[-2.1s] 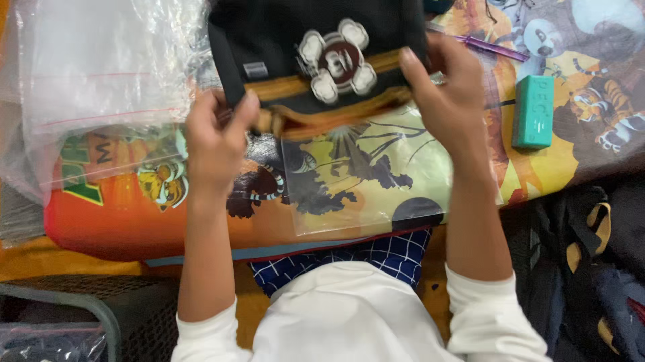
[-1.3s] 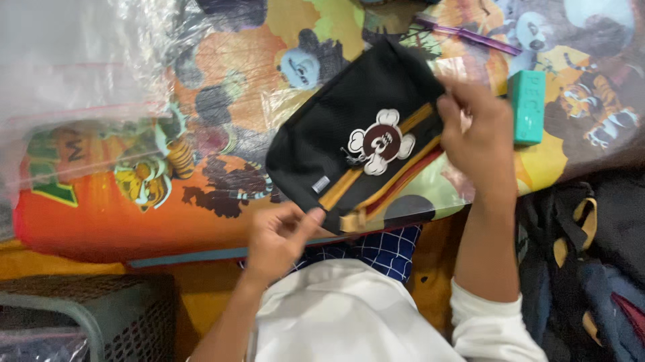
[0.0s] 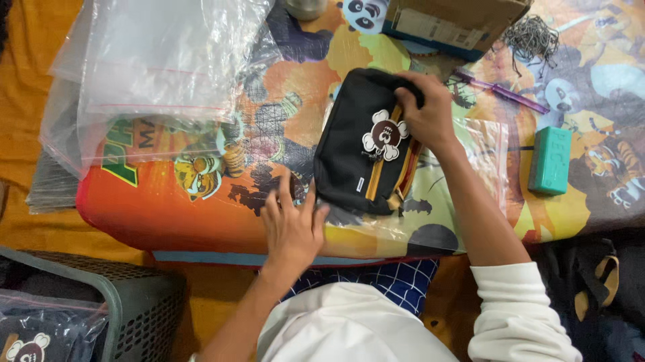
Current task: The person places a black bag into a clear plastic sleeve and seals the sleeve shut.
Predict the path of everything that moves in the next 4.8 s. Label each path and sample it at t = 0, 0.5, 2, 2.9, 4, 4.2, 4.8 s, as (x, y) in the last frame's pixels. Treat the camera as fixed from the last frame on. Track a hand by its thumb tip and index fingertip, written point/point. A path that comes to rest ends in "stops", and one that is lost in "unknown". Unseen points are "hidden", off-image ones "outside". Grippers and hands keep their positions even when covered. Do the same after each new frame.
black zip pouch with skull tag: (368, 142) (382, 104) (495, 202) (423, 236) (429, 189) (433, 189) (433, 175)
clear plastic zip sleeve: (415, 183) (380, 166) (351, 95) (361, 99) (345, 104) (352, 106) (353, 108)
left hand: (324, 205)/(315, 180) (293, 112)/(312, 86) (375, 167)/(376, 163) (382, 179)/(392, 171) (355, 195)/(357, 190) (361, 193)/(359, 190) (360, 199)/(364, 194)
right hand: (397, 89)/(395, 74) (404, 128)/(423, 108) (504, 217)/(536, 211) (445, 236)/(471, 203) (429, 195)/(489, 177) (356, 251)/(369, 207) (382, 207)/(375, 194)

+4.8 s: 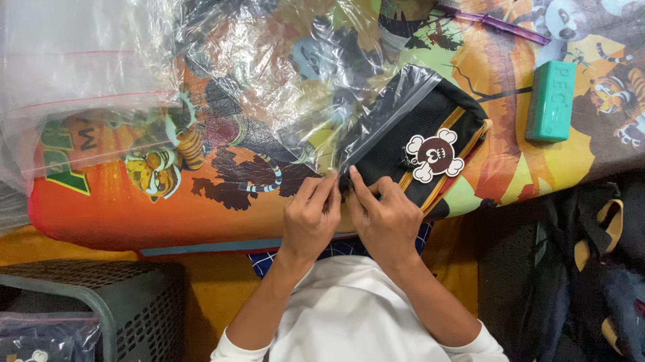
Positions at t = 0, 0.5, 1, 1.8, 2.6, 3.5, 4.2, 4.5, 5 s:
black zip pouch with skull tag: (413, 144) (402, 134) (393, 127) (392, 143) (389, 148) (371, 153) (358, 146) (362, 145) (317, 162)
clear plastic zip sleeve: (312, 75) (304, 75) (296, 77) (302, 83) (318, 66) (301, 78) (312, 64) (315, 59) (301, 72)
left hand: (334, 181)/(339, 175) (328, 184)/(332, 182) (335, 185)/(336, 187) (329, 172)/(336, 180) (316, 154)/(316, 152) (332, 151)/(332, 161) (308, 133)/(310, 134) (315, 140)/(290, 118) (384, 207)/(395, 174)
right hand: (361, 186)/(350, 174) (348, 180)/(352, 184) (345, 178)/(348, 181) (337, 197)/(326, 198) (376, 207)/(390, 176) (347, 188)/(364, 166) (404, 158)/(434, 132) (407, 153)/(439, 133) (398, 151)/(397, 137)

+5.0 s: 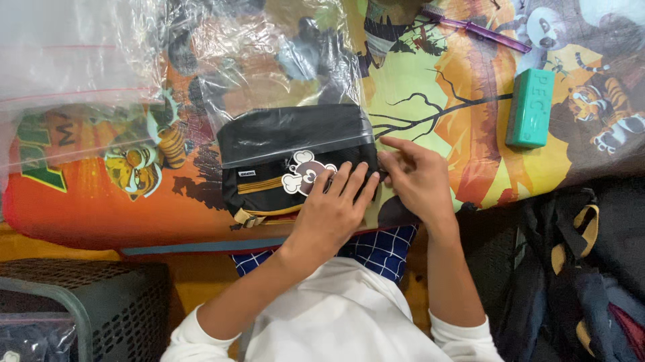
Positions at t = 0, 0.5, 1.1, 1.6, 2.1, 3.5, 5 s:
black zip pouch with skull tag: (299, 163) (293, 164) (286, 159) (285, 159) (281, 150) (282, 128) (282, 105)
clear plastic zip sleeve: (284, 72) (275, 71) (269, 67) (267, 65) (274, 67) (270, 57) (276, 67)
left hand: (367, 209)/(377, 176) (362, 202)/(364, 172) (358, 195)/(360, 166) (357, 197)/(356, 166) (346, 177)/(347, 150) (220, 133)/(214, 151) (245, 159)/(227, 156)
right hand: (380, 153)/(380, 140) (372, 141)/(370, 132) (368, 133)/(367, 128) (361, 133)/(363, 131) (362, 155)/(368, 156) (336, 153)/(347, 145) (308, 192)/(322, 192)

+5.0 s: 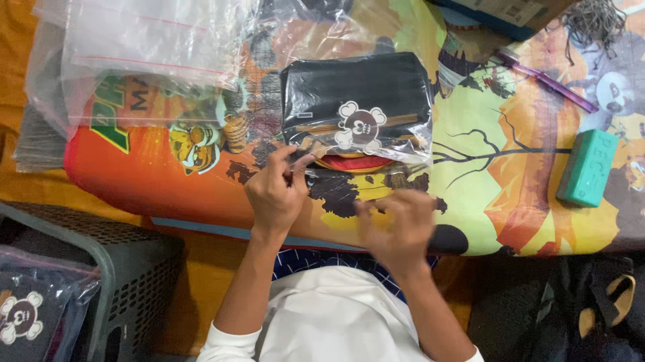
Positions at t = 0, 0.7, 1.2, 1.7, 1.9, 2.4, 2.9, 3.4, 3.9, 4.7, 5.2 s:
black zip pouch with skull tag: (357, 113) (353, 98) (371, 111) (391, 124) (387, 116) (382, 92) (390, 74) (398, 66) (393, 64) (391, 61) (401, 64)
clear plastic zip sleeve: (355, 75) (350, 67) (371, 98) (389, 113) (387, 111) (380, 103) (385, 105) (393, 103) (389, 109) (385, 104) (394, 110)
left hand: (309, 156)/(292, 150) (288, 165)/(295, 149) (282, 178)/(280, 157) (373, 232)/(367, 208) (375, 232)/(370, 204) (378, 234)/(373, 203) (392, 219)/(391, 187) (397, 223)/(386, 206) (395, 221)/(387, 196) (391, 217)/(383, 206) (390, 217)/(395, 198)
right hand: (361, 201)/(377, 204) (323, 143)/(315, 112) (325, 143)/(338, 99) (333, 157)/(360, 121) (323, 157)/(355, 111) (321, 131)/(347, 66) (345, 78)/(348, 41) (356, 63)/(363, 22) (334, 57)/(346, 17) (321, 36)/(331, 6) (368, 53)/(422, 25)

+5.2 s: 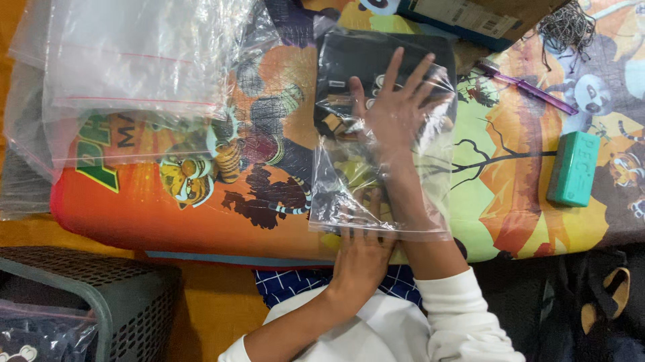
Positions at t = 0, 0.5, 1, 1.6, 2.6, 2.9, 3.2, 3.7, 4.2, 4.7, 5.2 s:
black zip pouch with skull tag: (386, 85) (389, 83) (386, 84) (389, 85) (386, 82) (386, 81) (391, 86) (389, 84) (387, 71) (384, 78) (382, 77)
clear plastic zip sleeve: (384, 131) (385, 125) (384, 129) (390, 128) (388, 130) (387, 130) (391, 132) (389, 133) (397, 128) (399, 128) (391, 132)
left hand: (390, 235)/(392, 217) (402, 265)/(396, 259) (332, 38)/(314, 70) (326, 30)/(323, 53) (331, 26)/(317, 53) (335, 33)/(315, 46) (342, 35)/(317, 40) (343, 34)/(319, 36) (381, 109)/(379, 61) (382, 115)/(377, 67) (354, 90)/(349, 61)
right hand: (353, 78)/(403, 47) (348, 78)/(406, 43) (322, 117)/(339, 61) (339, 116)/(349, 76) (332, 120)/(335, 80) (334, 126)/(351, 81) (350, 127)/(401, 90) (369, 132)/(420, 105) (369, 130)/(414, 93) (350, 271)/(349, 223) (403, 122)/(420, 82)

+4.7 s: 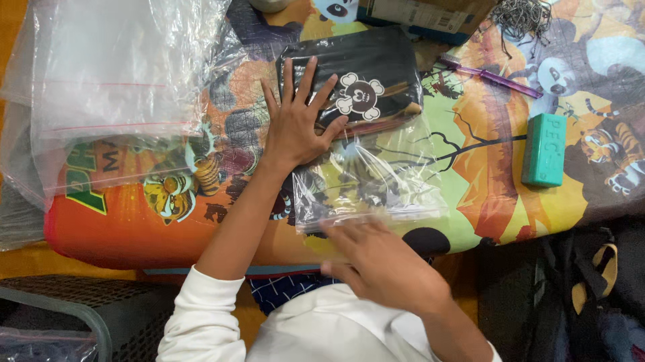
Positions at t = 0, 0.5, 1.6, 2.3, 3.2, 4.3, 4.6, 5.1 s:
black zip pouch with skull tag: (350, 83) (348, 83) (338, 73) (334, 78) stops
clear plastic zip sleeve: (361, 130) (354, 134) (348, 120) (341, 114) (341, 114) (352, 117) (353, 116) (356, 124)
black label sticker with white lettering: hidden hidden hidden outside outside (418, 217) (378, 205) (313, 94)
left hand: (346, 119)/(336, 75) (317, 98)/(310, 72) (299, 69)/(270, 52) outside outside (361, 206)/(357, 203) (370, 201)/(369, 199) (382, 206)/(379, 201)
right hand: (323, 271)/(320, 225) (367, 124)/(379, 84) (361, 90)/(362, 86) outside outside (425, 213)/(452, 184) (372, 210)/(369, 205) (323, 110)/(314, 84)

